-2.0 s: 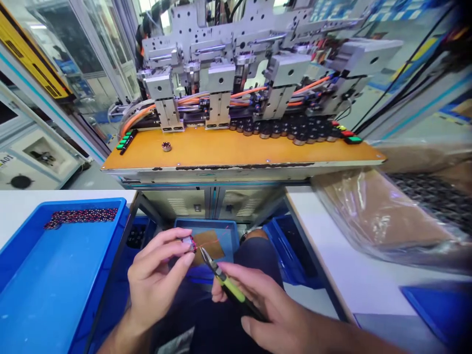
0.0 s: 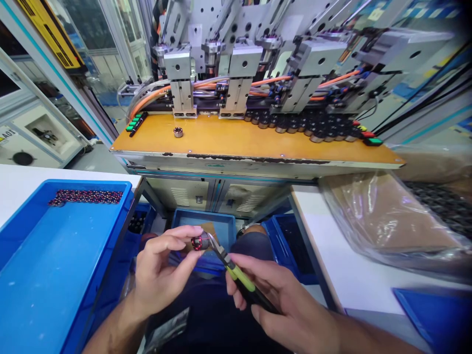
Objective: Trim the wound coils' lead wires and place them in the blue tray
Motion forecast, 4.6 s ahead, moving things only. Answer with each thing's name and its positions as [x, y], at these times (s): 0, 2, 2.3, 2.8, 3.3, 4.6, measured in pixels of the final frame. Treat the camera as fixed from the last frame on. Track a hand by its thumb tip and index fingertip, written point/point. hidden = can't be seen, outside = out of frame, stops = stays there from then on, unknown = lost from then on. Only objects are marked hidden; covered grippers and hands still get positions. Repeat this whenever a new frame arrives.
green and black wire cutters: [237, 273] hidden [217, 132] [216, 126] [228, 132] [228, 132]
copper-wound stator coil: [200, 242] [55, 215] hidden hidden hidden hidden
copper-wound stator coil: [178, 132] [178, 132] [178, 132] [170, 131] [174, 205] [207, 248]
left hand: [195, 257]/[182, 247] [61, 209]/[54, 208] [73, 177]/[57, 169] [181, 130]/[164, 112] [184, 211]/[159, 180] [207, 259]/[199, 227]

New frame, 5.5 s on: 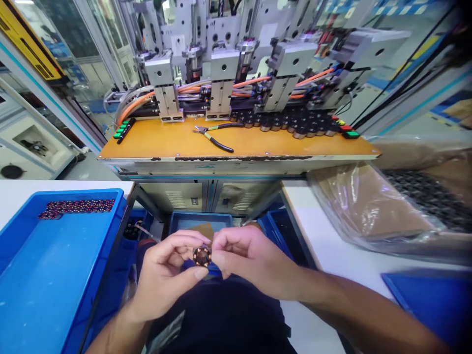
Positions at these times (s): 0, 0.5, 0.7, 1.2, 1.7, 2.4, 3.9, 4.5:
copper-wound stator coil: [202, 256] [209, 278] [200, 270] [204, 277] [202, 284] [201, 291] [211, 273] [214, 264]
left hand: [205, 269]/[204, 246] [210, 294]/[213, 261] [203, 292]/[204, 259] [207, 301]/[206, 269] [212, 323]/[209, 272] [205, 336]/[208, 285] [196, 286]/[210, 258] [190, 281]/[201, 252]
right hand: [212, 260]/[223, 265] [201, 269]/[202, 261] [204, 254]/[217, 262] [212, 269]/[218, 282] [214, 280]/[222, 297] [215, 305]/[210, 295] [230, 276]/[222, 278] [230, 261]/[225, 266]

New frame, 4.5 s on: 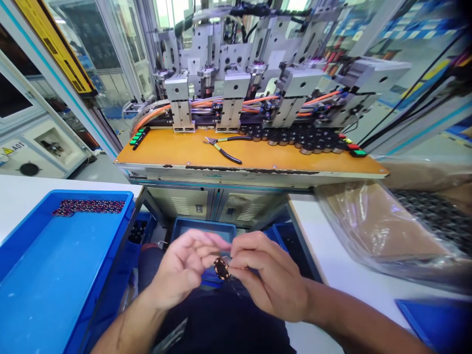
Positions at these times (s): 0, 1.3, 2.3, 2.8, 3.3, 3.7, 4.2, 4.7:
copper-wound stator coil: [222, 268] [229, 253] [230, 255] [227, 249] [234, 245] [225, 249] [223, 252] [219, 260]
left hand: [201, 281]/[210, 256] [229, 272]/[221, 256] [235, 272]/[215, 263] [227, 267]/[221, 252] [200, 226]/[199, 216] [228, 261]/[231, 238] [221, 263]/[227, 247] [218, 272]/[229, 259]
right hand: [238, 266]/[233, 270] [250, 257]/[245, 264] [252, 248]/[249, 258] [232, 264]/[239, 267] [238, 247]/[238, 239] [234, 262]/[231, 252] [247, 253]/[247, 261] [244, 263]/[237, 266]

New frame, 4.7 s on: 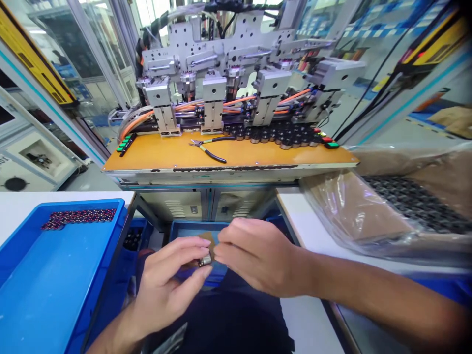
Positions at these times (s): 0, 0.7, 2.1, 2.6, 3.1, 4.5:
green and black wire cutters: [208, 148] [201, 144] [221, 271] [226, 267] [228, 280] [210, 225]
copper-wound stator coil: [204, 258] [170, 244] [186, 241] [185, 244] [189, 250] [148, 263]
left hand: [205, 269]/[212, 255] [170, 258]/[173, 251] [185, 253]/[190, 245] [185, 257]/[182, 252] [187, 264]/[171, 253] [145, 273]/[144, 258]
right hand: [224, 257]/[221, 261] [198, 157]/[206, 148] [227, 294]/[205, 256] [231, 290]/[209, 254] [246, 307]/[216, 262] [214, 233]/[189, 212]

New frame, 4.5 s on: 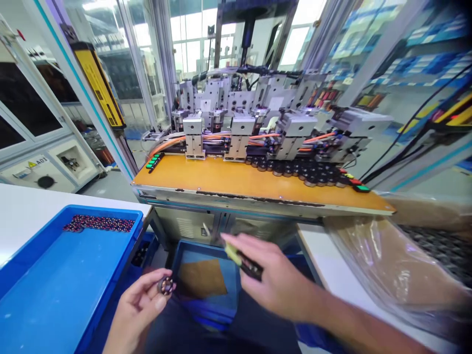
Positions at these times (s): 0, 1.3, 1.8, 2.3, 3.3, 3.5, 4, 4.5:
green and black wire cutters: [237, 257] [188, 167] [188, 167] hidden hidden hidden hidden hidden
copper-wound stator coil: [167, 285] [75, 241] hidden hidden hidden hidden hidden hidden
left hand: [164, 296]/[162, 279] [82, 238]/[76, 235] unknown
right hand: [240, 265]/[215, 238] [188, 186]/[183, 174] outside outside outside outside outside unknown

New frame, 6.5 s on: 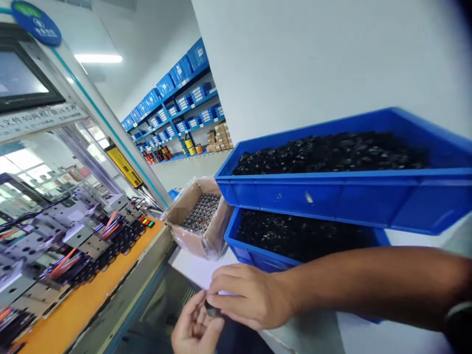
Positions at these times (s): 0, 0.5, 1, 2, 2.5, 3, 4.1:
bare steel stator core: [212, 310] [204, 320] [196, 329] [219, 320] [218, 330] [222, 333] [219, 312]
black plastic insulator cap: [212, 305] [205, 316] [199, 326] [215, 323] [214, 333] hidden hidden
black plastic insulator cap: hidden hidden hidden [221, 316] [222, 327] [222, 326] [218, 306]
right hand: [221, 314]/[213, 305] [214, 260]/[213, 250] [244, 169]/[249, 167] [227, 321]/[225, 324] [229, 327]/[220, 320] [232, 328]/[218, 326] [225, 312]/[213, 307]

